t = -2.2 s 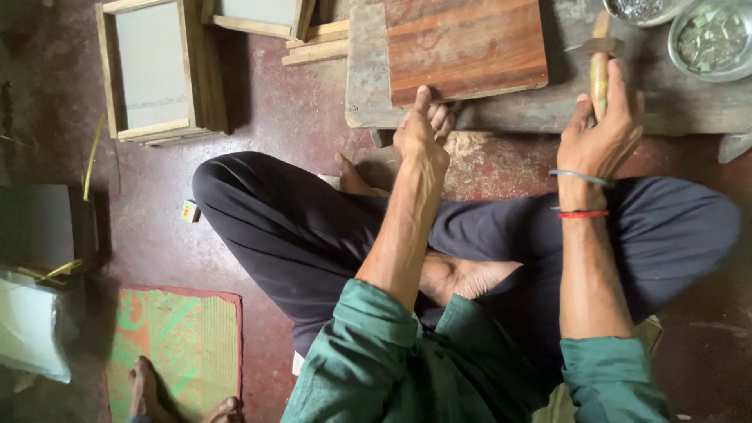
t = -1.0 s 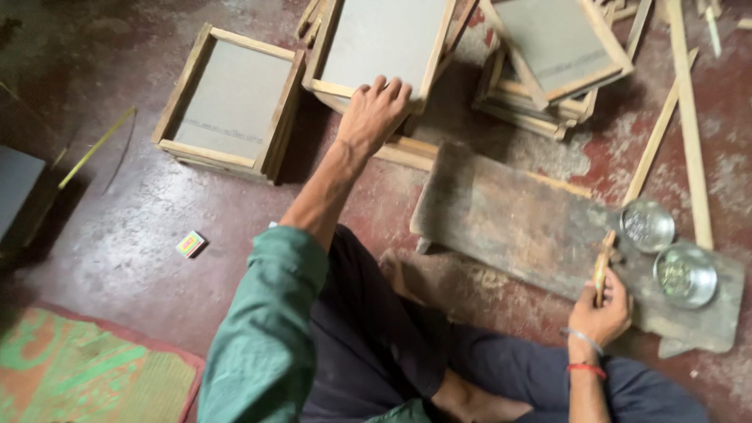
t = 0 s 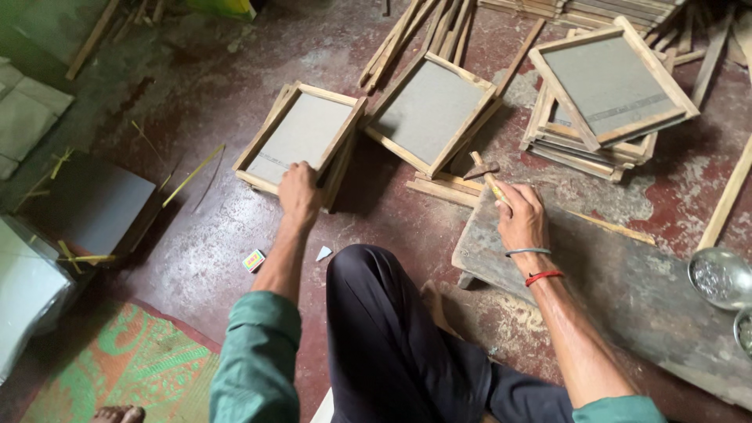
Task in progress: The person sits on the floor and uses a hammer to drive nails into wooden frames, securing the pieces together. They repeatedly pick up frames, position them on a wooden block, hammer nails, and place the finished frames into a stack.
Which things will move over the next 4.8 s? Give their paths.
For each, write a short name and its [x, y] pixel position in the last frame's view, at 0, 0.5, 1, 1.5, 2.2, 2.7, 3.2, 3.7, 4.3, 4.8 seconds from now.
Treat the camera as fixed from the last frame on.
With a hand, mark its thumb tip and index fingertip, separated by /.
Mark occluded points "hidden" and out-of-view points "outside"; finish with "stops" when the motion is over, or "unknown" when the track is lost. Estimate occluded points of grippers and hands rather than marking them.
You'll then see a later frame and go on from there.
hammer with blue-taped wooden handle: [498, 193] [615, 276] [646, 293] [672, 311] stops
wood-framed grey panel with brown laminate back (one loose side): [301, 139] [393, 139] [533, 249] [561, 252] [518, 265] [526, 255] [548, 268] [547, 265] stops
short wooden strip: [261, 183] [290, 224] [275, 271] [275, 271] [267, 268] [445, 280] [475, 244] [474, 236] [475, 231] [483, 230]
left hand: [312, 184]/[310, 177] [358, 227]/[368, 205] [454, 283]/[477, 267] [367, 250]/[369, 237] [280, 298]/[267, 282] [442, 342]/[446, 310] [463, 276]/[459, 268] [460, 274]/[455, 257] [461, 269]/[461, 258] [471, 270]/[468, 257]
right hand: [501, 206]/[498, 186] [613, 286]/[618, 269] [650, 308]/[661, 296] [611, 297]/[623, 288] [568, 308]/[589, 291] [587, 300]/[606, 281] [592, 316]/[620, 296] [589, 317]/[617, 298] [590, 314]/[615, 294] [597, 314]/[617, 300]

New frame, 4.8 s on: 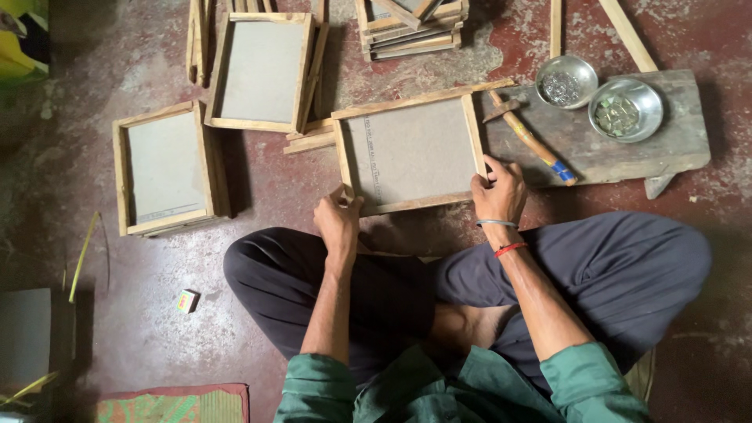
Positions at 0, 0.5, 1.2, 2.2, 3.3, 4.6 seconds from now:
wood-framed grey panel with brown laminate back (one loose side): [411, 154] [408, 153] [409, 154] [409, 154] [401, 157] [357, 155]
left hand: [358, 199]/[351, 189] [356, 200]/[351, 192] [356, 199]/[347, 188] [360, 202]/[344, 187] [452, 211]/[467, 181] [445, 164]/[452, 162]
right hand: [477, 176]/[485, 155] [474, 176]/[484, 155] [472, 177]/[484, 157] [476, 176]/[485, 160] [507, 195]/[506, 183] [462, 180]/[465, 180]

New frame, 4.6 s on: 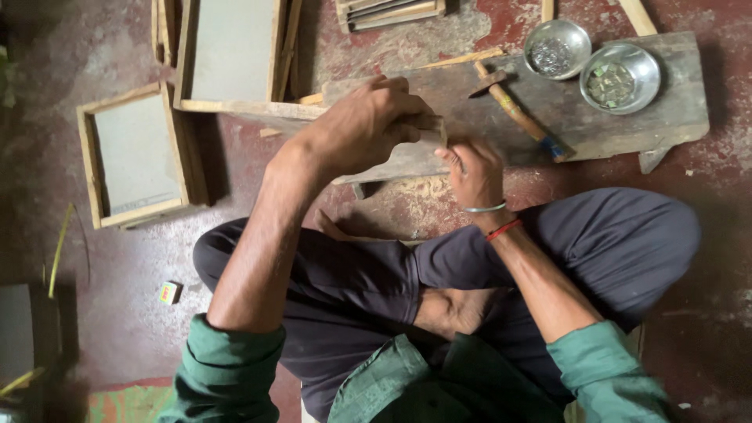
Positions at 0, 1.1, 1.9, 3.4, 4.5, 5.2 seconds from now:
wood-framed grey panel with brown laminate back (one loose side): [329, 123] [380, 111] [380, 100] [399, 74] [408, 75] [405, 74]
left hand: [420, 129]/[428, 126] [382, 193]/[383, 191] [362, 179]/[363, 172] [360, 136]/[343, 118] [356, 120]/[343, 103] [358, 124]/[344, 107]
right hand: [442, 148]/[446, 148] [414, 169]/[409, 174] [460, 159]/[463, 143] [456, 132]/[458, 107] [453, 128]/[456, 108] [454, 120]/[456, 101]

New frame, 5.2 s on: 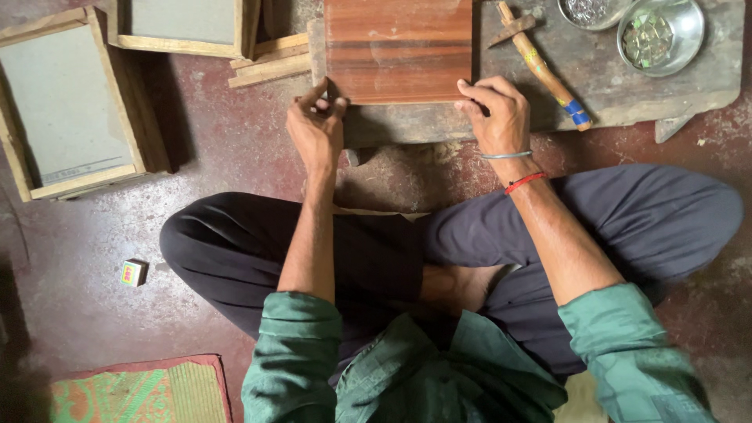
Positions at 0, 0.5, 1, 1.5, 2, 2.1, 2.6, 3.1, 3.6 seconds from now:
left hand: [340, 102]/[322, 81] [341, 104]/[322, 80] [341, 103]/[322, 79] [342, 101]/[321, 79] [339, 102]/[327, 80] [331, 103]/[324, 82] [361, 102]/[372, 84] [354, 116]/[371, 90] [357, 115]/[373, 91]
right hand: [458, 103]/[461, 80] [459, 97]/[464, 78] [475, 98]/[462, 78] [465, 97]/[463, 78] [459, 92]/[465, 83] [459, 93]/[466, 83] [458, 94]/[465, 84] [456, 94]/[464, 83] [455, 112]/[461, 84]

